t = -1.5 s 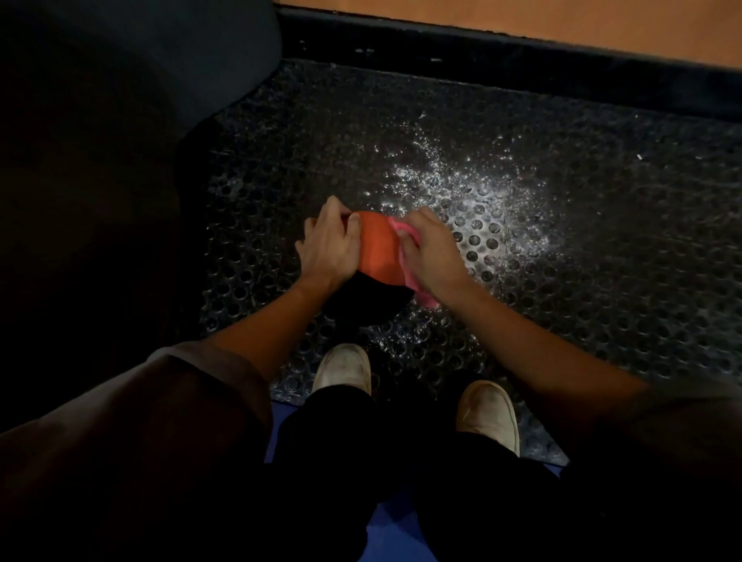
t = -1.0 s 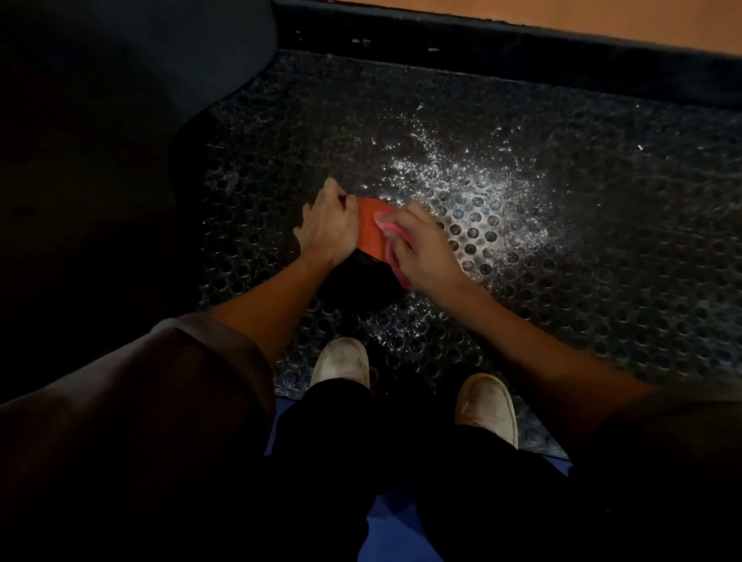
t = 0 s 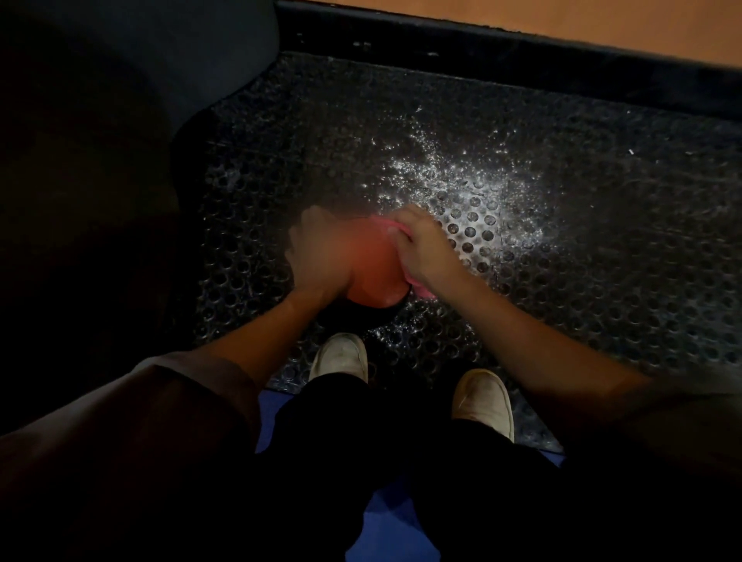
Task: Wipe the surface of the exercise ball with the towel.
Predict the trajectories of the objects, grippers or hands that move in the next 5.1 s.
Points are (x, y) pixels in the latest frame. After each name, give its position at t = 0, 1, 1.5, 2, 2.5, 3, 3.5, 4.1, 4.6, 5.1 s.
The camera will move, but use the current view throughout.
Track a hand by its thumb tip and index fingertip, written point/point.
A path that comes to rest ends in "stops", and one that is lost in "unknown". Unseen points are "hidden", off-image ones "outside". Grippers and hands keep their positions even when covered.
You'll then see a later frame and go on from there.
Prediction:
orange and black exercise ball: (359, 268) (361, 276) (365, 278) (372, 278) (371, 275) (373, 274) (365, 275) (368, 270) (364, 268) (361, 263)
pink towel: (408, 255) (400, 244) (391, 232) (405, 234) (401, 226) (410, 234) (407, 248) (421, 264) (406, 264) (425, 278)
left hand: (338, 222)/(334, 225) (351, 230)/(346, 229) (362, 235)/(354, 233) (372, 237)/(367, 237) (370, 233)/(362, 234) (375, 234)/(367, 232) (357, 227)/(351, 229) (359, 220)/(375, 217) (364, 211)/(359, 216) (363, 206)/(353, 211)
right hand: (385, 226)/(377, 223) (395, 224)/(380, 218) (392, 223)/(372, 222) (402, 225)/(384, 223) (395, 220)/(379, 218) (406, 226)/(390, 220) (390, 221)/(379, 221) (405, 219)/(395, 217) (397, 230)/(391, 232) (419, 240)/(412, 238)

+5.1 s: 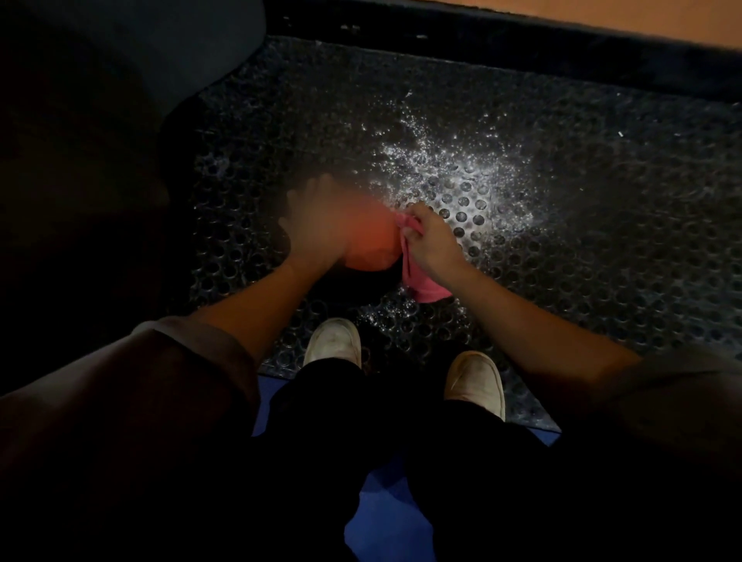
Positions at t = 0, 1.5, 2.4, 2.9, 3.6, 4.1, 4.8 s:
orange and black exercise ball: (352, 248) (345, 238) (345, 237) (335, 248) (338, 251) (342, 235) (363, 230)
pink towel: (416, 262) (382, 243) (396, 244) (357, 207) (367, 213) (408, 250) (416, 229)
left hand: (352, 190)/(342, 196) (333, 176)/(331, 183) (334, 176)/(331, 186) (317, 195)/(320, 196) (316, 205)/(318, 206) (300, 188)/(301, 186) (373, 179)/(361, 172)
right hand: (409, 224)/(403, 223) (383, 225)/(372, 225) (389, 224)/(376, 221) (338, 201)/(337, 192) (352, 202)/(348, 202) (395, 218)/(390, 212) (404, 202)/(403, 205)

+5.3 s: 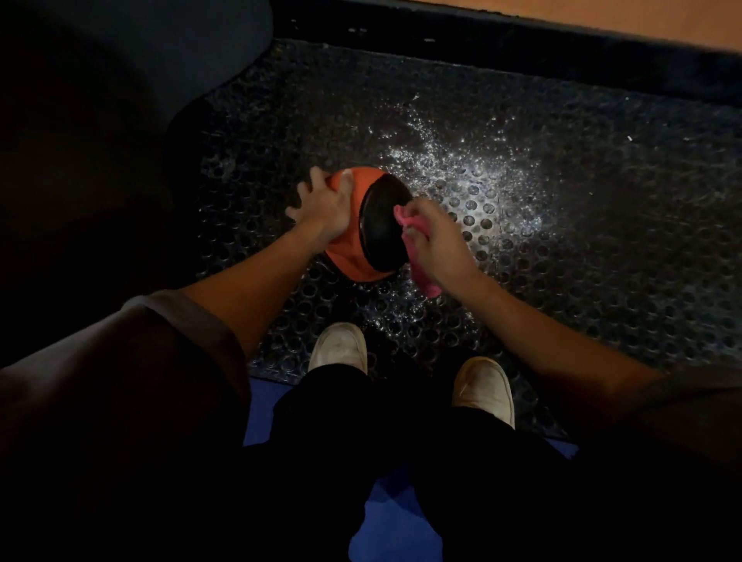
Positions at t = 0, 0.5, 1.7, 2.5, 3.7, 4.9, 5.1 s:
orange and black exercise ball: (366, 225) (369, 223) (330, 230) (322, 239) (344, 254) (355, 258) (354, 259)
pink towel: (416, 251) (422, 233) (400, 226) (381, 233) (365, 211) (387, 213) (369, 215)
left hand: (346, 171)/(327, 180) (351, 177)/(359, 165) (309, 182)/(302, 181) (293, 197)/(291, 199) (319, 208)/(314, 208) (348, 213)/(341, 210) (350, 215)/(342, 213)
right hand: (413, 228)/(406, 221) (407, 193)/(406, 197) (391, 188)/(384, 180) (360, 198)/(359, 198) (349, 205)/(344, 201) (367, 164)/(373, 166) (365, 214)/(364, 193)

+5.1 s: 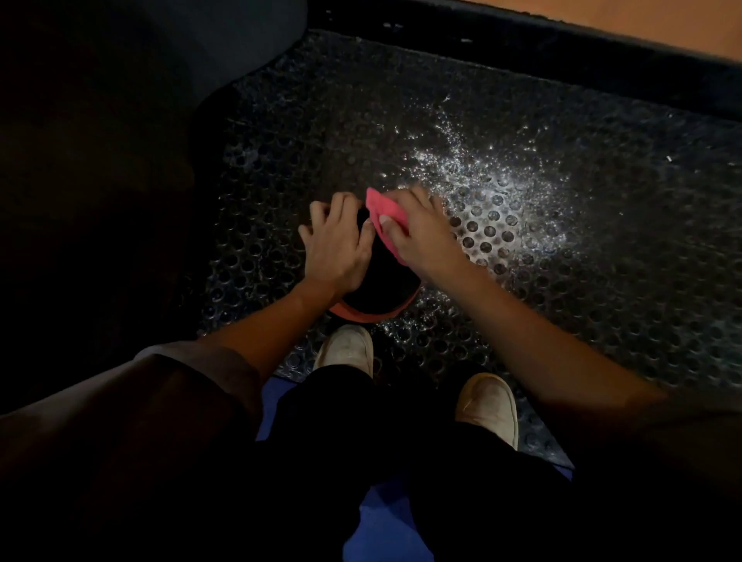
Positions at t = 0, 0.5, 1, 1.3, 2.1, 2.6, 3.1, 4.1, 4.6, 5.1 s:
orange and black exercise ball: (369, 263) (368, 261) (371, 264) (368, 264) (347, 253) (339, 255) (347, 260) (354, 242) (353, 247) (337, 245)
pink towel: (388, 220) (411, 236) (403, 228) (394, 219) (428, 269) (405, 250) (366, 206) (422, 247) (379, 204) (403, 254)
left hand: (369, 219)/(360, 216) (365, 216)/(356, 213) (372, 219)/(362, 219) (372, 217)/(361, 218) (329, 200)/(336, 199) (320, 201)/(316, 205) (331, 210)/(328, 209) (367, 187)/(363, 181) (350, 202)/(346, 197) (310, 201)/(313, 195)
right hand: (384, 219)/(385, 197) (397, 205)/(394, 198) (392, 205)/(384, 199) (387, 210)/(384, 203) (413, 224)/(411, 220) (386, 211)/(378, 202) (372, 206)/(358, 202) (411, 201)/(407, 200) (375, 203)/(368, 192) (390, 224)/(381, 224)

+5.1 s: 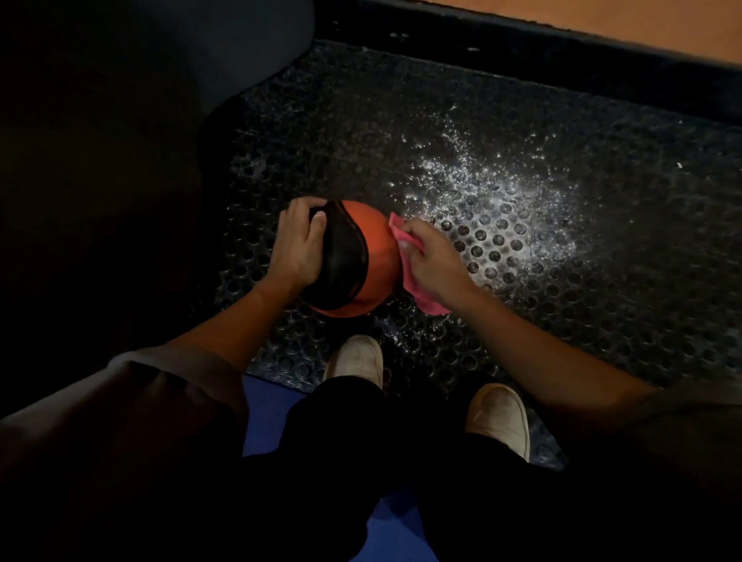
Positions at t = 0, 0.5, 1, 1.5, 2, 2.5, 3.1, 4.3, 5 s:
orange and black exercise ball: (347, 257) (339, 261) (328, 260) (327, 266) (318, 279) (321, 283) (318, 288) (314, 282) (312, 276)
pink towel: (413, 267) (399, 257) (371, 247) (404, 273) (332, 244) (354, 243) (360, 252) (367, 260) (335, 260)
left hand: (320, 214)/(322, 207) (321, 208)/(319, 209) (298, 213)/(300, 220) (289, 224)/(296, 228) (294, 225)/(295, 228) (300, 230)/(301, 233) (295, 242)/(298, 243) (295, 231)/(303, 224) (291, 221)/(299, 216)
right hand: (400, 236)/(391, 236) (384, 217)/(381, 217) (371, 246)/(360, 237) (396, 244)/(384, 240) (332, 251)/(323, 237) (343, 235)/(338, 236) (340, 228)/(334, 229) (350, 236)/(348, 241) (335, 256)/(322, 253)

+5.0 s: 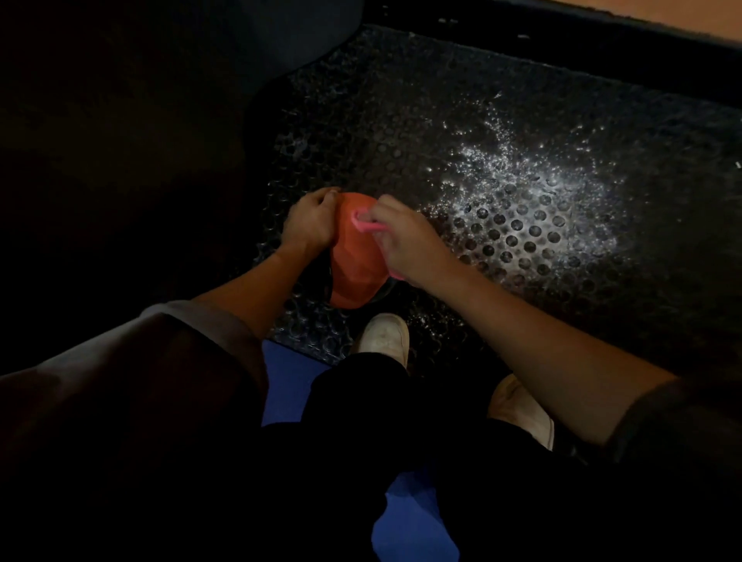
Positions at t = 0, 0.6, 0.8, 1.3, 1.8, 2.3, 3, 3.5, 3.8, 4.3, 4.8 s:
pink towel: (374, 233) (421, 248) (408, 228) (370, 227) (418, 257) (405, 248) (395, 244) (397, 255) (388, 243) (371, 233) (399, 252)
left hand: (333, 194)/(340, 192) (329, 197)/(335, 194) (320, 201)/(330, 200) (319, 198)/(325, 209) (361, 194)/(365, 192) (342, 187)/(346, 193) (329, 185)/(334, 190) (357, 191)/(362, 191) (346, 186)/(352, 187) (340, 181)/(343, 184) (330, 184)/(335, 188)
right hand: (375, 229)/(362, 226) (411, 217)/(401, 217) (399, 189)/(395, 180) (362, 223)/(356, 218) (408, 216)/(406, 215) (382, 208)/(385, 221) (380, 208)/(383, 220) (388, 225)/(387, 231) (387, 238)/(376, 235) (375, 238)/(367, 232) (382, 212)/(386, 223)

